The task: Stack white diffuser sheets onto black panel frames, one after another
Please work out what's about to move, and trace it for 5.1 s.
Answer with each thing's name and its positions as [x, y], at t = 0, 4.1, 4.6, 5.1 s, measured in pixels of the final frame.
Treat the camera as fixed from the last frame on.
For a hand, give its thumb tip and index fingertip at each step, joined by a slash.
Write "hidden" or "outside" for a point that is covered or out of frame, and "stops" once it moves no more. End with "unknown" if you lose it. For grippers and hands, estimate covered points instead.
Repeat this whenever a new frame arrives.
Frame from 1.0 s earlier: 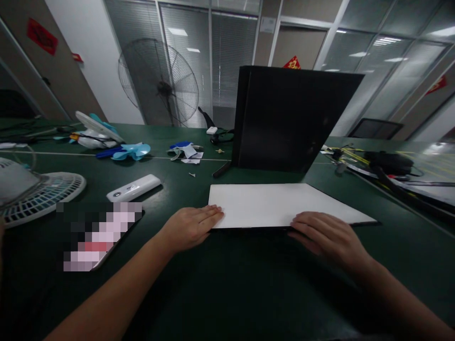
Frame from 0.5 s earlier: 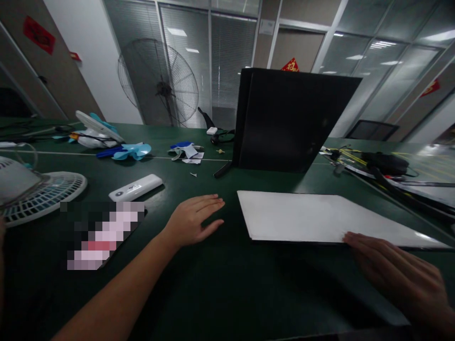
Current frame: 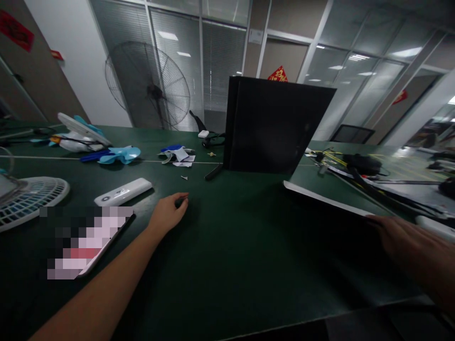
black panel frame: [338, 208] hidden hidden [269, 218]
left hand: [187, 199]/[187, 195] [183, 200]/[186, 196] [183, 200]/[186, 197] [170, 185]/[179, 191]

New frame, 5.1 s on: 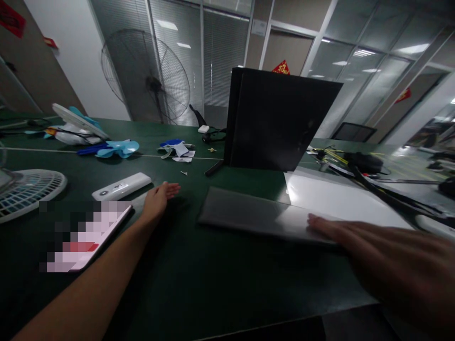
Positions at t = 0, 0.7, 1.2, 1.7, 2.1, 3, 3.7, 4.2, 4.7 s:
black panel frame: [274, 216] [221, 222] [231, 220] stops
opaque white sheet: [338, 197] [338, 197] [351, 199] [345, 198] [297, 210] [230, 221] stops
translucent diffuser film: hidden hidden hidden hidden [347, 191] [347, 191] [347, 191] [357, 198] [358, 204]
left hand: [170, 181]/[179, 187] [177, 193]/[177, 191] [188, 203]/[185, 190] [190, 203]/[186, 193] [188, 196]/[186, 191] [184, 199]/[174, 187] [187, 200]/[177, 190] [185, 198]/[178, 191] [184, 198]/[178, 191]
right hand: [352, 268]/[314, 239] [219, 275]/[217, 244] [289, 200]/[299, 187] [299, 195]/[306, 188] [246, 224]/[252, 206] [248, 221]/[246, 207] [293, 189]/[299, 183] [295, 190]/[302, 187] [294, 191]/[301, 189]

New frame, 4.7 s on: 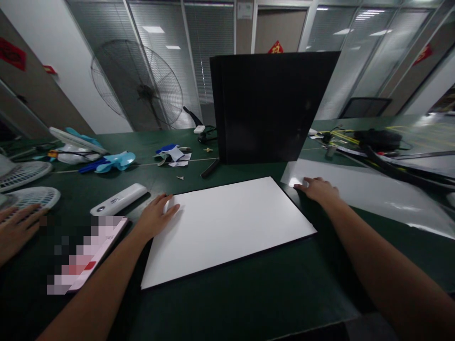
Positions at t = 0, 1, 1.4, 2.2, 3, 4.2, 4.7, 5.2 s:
translucent diffuser film: [366, 192] [282, 200] [245, 215] [226, 222] [226, 224] hidden hidden hidden
translucent diffuser film: hidden [366, 204] [366, 204] [366, 204] [370, 202] [229, 222] stops
translucent diffuser film: hidden [351, 184] [351, 184] [351, 184] [351, 184] [351, 184] [351, 184] [356, 193]
right hand: [296, 183]/[304, 179] [251, 213]/[252, 198] [242, 234]/[233, 211] [259, 203]/[255, 195] [301, 183]/[308, 177] [245, 223]/[241, 208] [293, 183]/[304, 174] [297, 184]/[307, 178]

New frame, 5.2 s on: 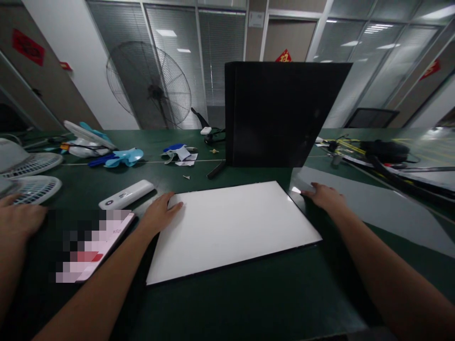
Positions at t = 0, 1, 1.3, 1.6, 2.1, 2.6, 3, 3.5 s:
black panel frame: [230, 226] [230, 226] [230, 226] [230, 226] [230, 226] [232, 224] [231, 222] [233, 214]
translucent diffuser film: [370, 202] [253, 213] [238, 221] [233, 224] [233, 225] [232, 224] [231, 220] [233, 213]
left hand: [180, 202]/[174, 195] [182, 202]/[175, 195] [183, 203]/[175, 195] [181, 203]/[174, 194] [181, 202]/[175, 192] [181, 201]/[176, 193] [167, 198]/[160, 206] [176, 201]/[174, 197]
right hand: [303, 190]/[313, 185] [250, 234]/[242, 213] [250, 228]/[248, 221] [247, 248]/[237, 230] [245, 273]/[227, 244] [243, 271]/[238, 268] [248, 266]/[243, 262] [257, 250]/[248, 246]

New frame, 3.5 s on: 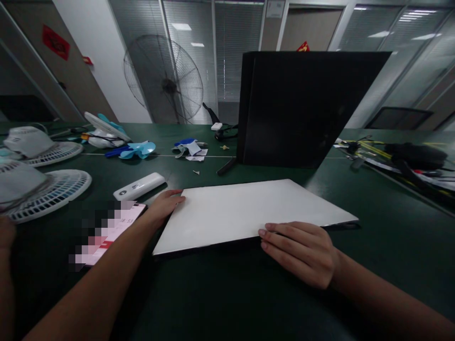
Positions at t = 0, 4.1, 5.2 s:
black panel frame: [245, 214] [253, 297] [250, 222]
opaque white sheet: hidden outside [351, 232]
left hand: [186, 196]/[184, 191] [174, 183]/[178, 180] [198, 203]/[193, 191]
right hand: [273, 255]/[262, 249] outside [271, 228]/[270, 208]

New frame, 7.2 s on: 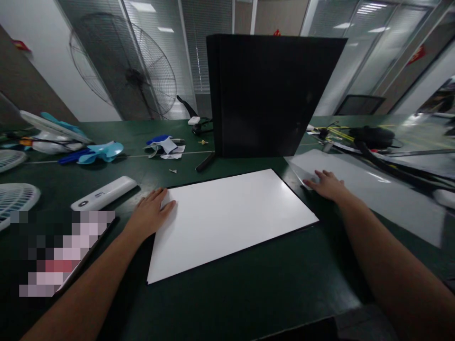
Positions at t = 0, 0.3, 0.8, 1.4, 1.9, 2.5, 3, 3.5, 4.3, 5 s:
translucent diffuser film: [363, 189] [366, 191] [272, 195] [246, 203] [228, 216] [226, 216] [226, 216] hidden hidden hidden
translucent diffuser film: hidden hidden [379, 188] [379, 188] [379, 188] [378, 192] [369, 195] [276, 195] [229, 216] [227, 216]
right hand: [306, 179]/[316, 173] [307, 179]/[311, 175] [253, 219]/[249, 199] [260, 206]/[258, 197] [262, 198]/[255, 191] [310, 178]/[325, 178] [315, 178]/[324, 176] [265, 197]/[263, 192] [251, 221]/[245, 196] [322, 173]/[333, 168]

